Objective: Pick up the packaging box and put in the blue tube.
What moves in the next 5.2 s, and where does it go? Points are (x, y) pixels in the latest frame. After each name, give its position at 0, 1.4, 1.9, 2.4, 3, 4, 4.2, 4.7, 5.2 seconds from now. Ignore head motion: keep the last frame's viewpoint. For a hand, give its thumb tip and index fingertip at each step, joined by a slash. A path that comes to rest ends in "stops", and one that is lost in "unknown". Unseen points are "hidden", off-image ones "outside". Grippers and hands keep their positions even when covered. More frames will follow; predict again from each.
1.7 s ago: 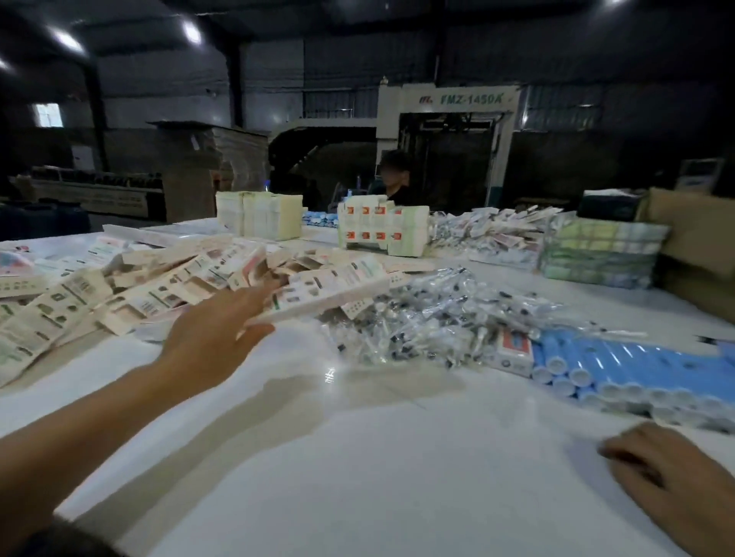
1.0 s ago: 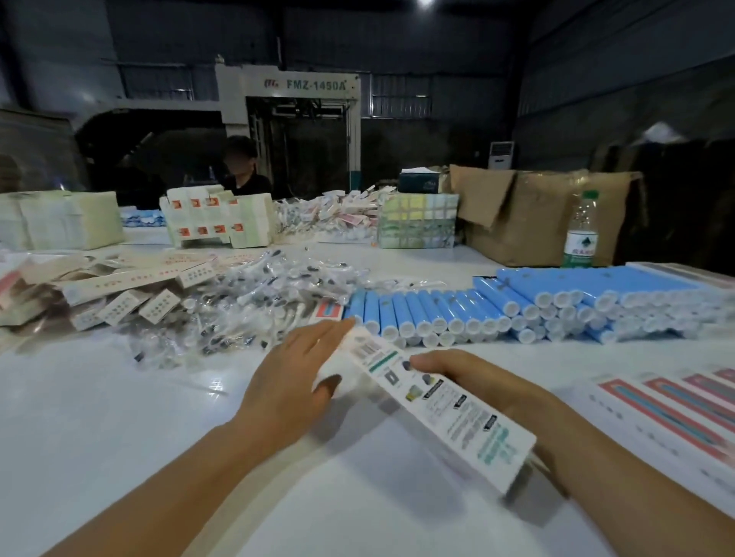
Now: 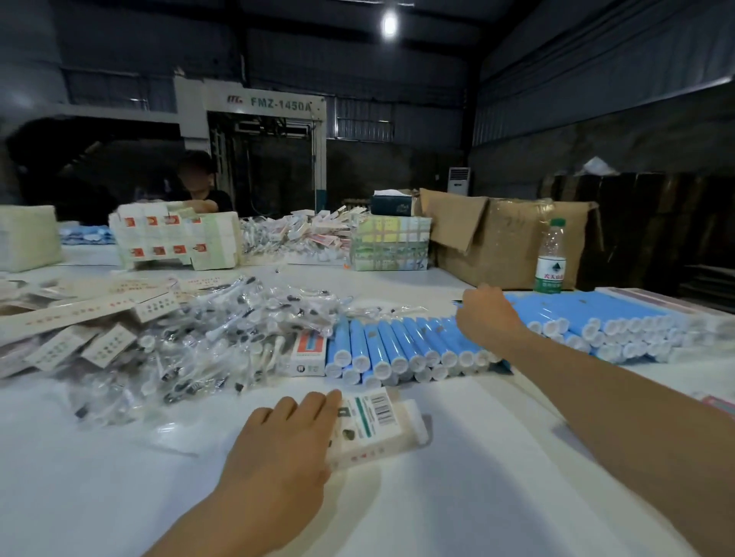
white printed packaging box: (333, 434) (346, 429) (339, 440) (342, 447) (343, 429) (366, 410) (360, 415) (363, 428) (364, 434)
left hand: (334, 447)/(344, 370) (353, 438)/(355, 371) (354, 451)/(357, 382) (339, 454)/(348, 407) (348, 440)/(356, 374) (361, 431)/(357, 364) (362, 435)/(358, 369) (374, 451)/(372, 381) (379, 452)/(381, 382)
right hand: (468, 310)/(468, 312) (455, 367)/(432, 385) (351, 338)/(354, 355) (274, 315)/(255, 305) (421, 269)/(438, 269) (459, 388)/(449, 400) (438, 403)/(424, 397) (433, 400)/(425, 392) (433, 410)/(417, 428)

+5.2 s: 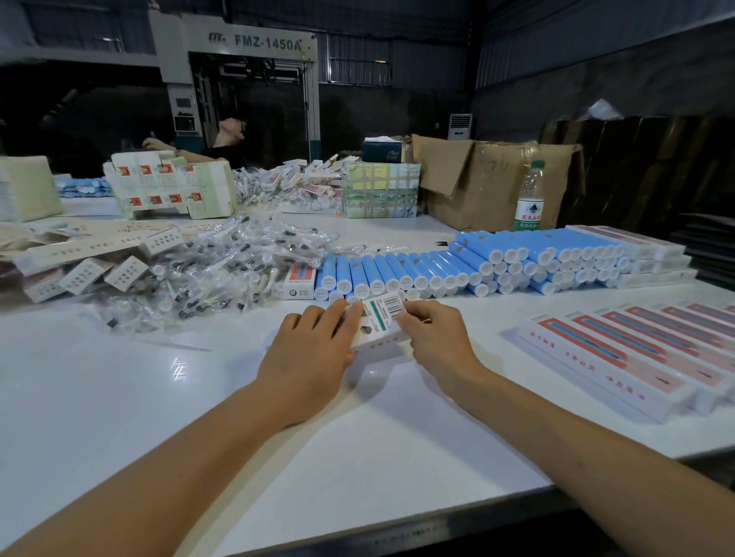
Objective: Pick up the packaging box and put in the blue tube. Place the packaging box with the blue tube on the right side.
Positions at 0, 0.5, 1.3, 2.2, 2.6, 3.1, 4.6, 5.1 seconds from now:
white printed packaging box: (342, 330) (348, 323) (311, 339) (310, 341) (306, 342) (306, 346) (328, 293) (544, 355)
left hand: (355, 344)/(357, 291) (362, 340)/(358, 287) (359, 351)/(342, 299) (363, 345)/(341, 294) (358, 351)/(336, 297) (358, 349)/(333, 297) (274, 283)/(294, 294) unknown
right hand: (399, 313)/(384, 323) (385, 310)/(385, 303) (382, 307)/(360, 298) (386, 306)/(369, 292) (377, 324)/(379, 327) (375, 316)/(385, 331) (342, 333)/(337, 275) (547, 370)/(536, 333)

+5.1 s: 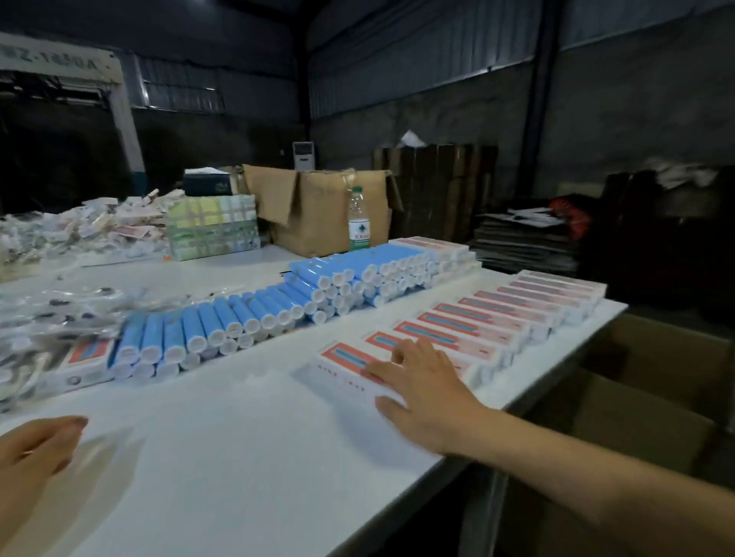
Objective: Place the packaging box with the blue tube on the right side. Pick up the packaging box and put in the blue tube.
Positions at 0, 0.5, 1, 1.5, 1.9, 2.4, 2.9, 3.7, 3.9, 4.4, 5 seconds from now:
white printed packaging box: (367, 374) (395, 364) stops
white printed packaging box: outside outside outside outside outside hidden hidden (65, 447) (96, 444) (71, 445) (96, 439)
blue tube: hidden hidden hidden hidden hidden hidden hidden hidden hidden (298, 276) (234, 340)
right hand: (370, 390)/(358, 355) (366, 349)/(361, 324) (207, 411)/(202, 428) unknown

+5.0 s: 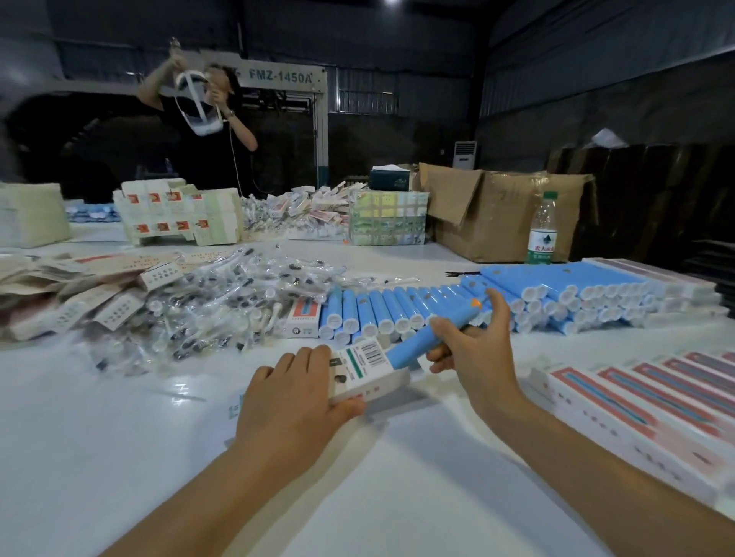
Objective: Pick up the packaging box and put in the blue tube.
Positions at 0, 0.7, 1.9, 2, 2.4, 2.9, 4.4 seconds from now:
right hand: (433, 321)/(484, 281) (343, 306)/(339, 317) unknown

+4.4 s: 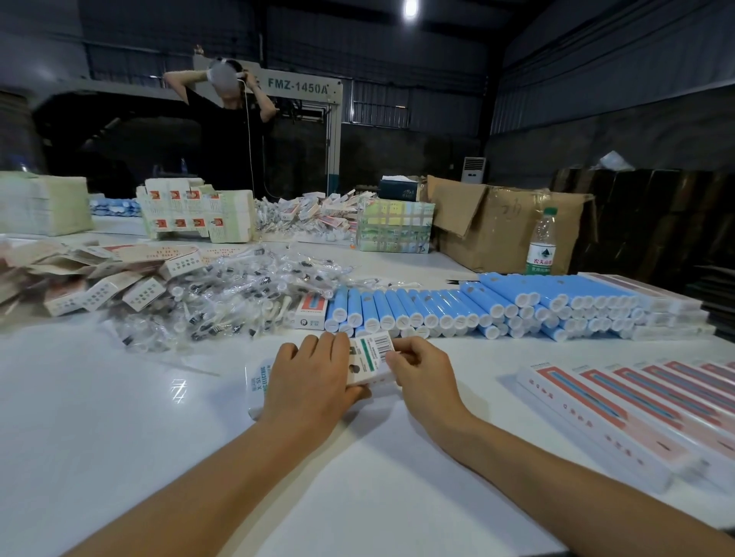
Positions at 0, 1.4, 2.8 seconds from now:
left hand: (358, 408)/(330, 359) (373, 378)/(343, 328) (370, 381)/(343, 331)

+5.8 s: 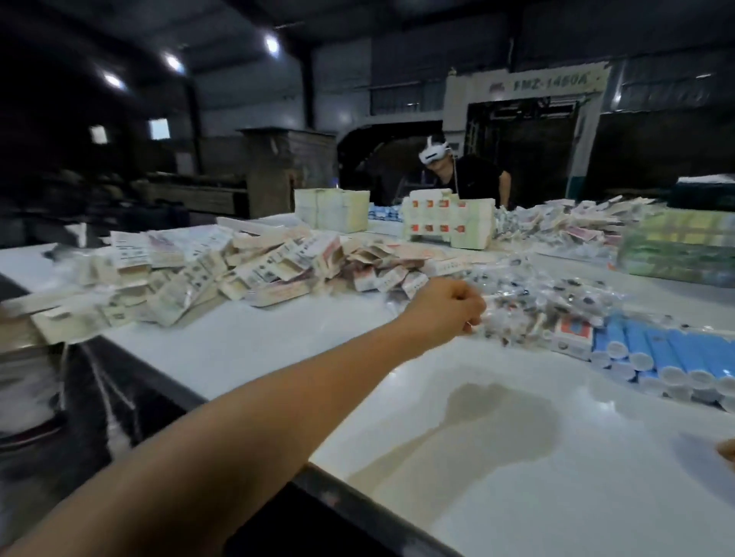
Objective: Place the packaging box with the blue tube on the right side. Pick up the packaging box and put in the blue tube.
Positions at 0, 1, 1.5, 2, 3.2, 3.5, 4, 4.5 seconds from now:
white printed packaging box: (270, 238) (270, 238) hidden hidden (622, 364) (604, 399) (594, 411) (593, 407)

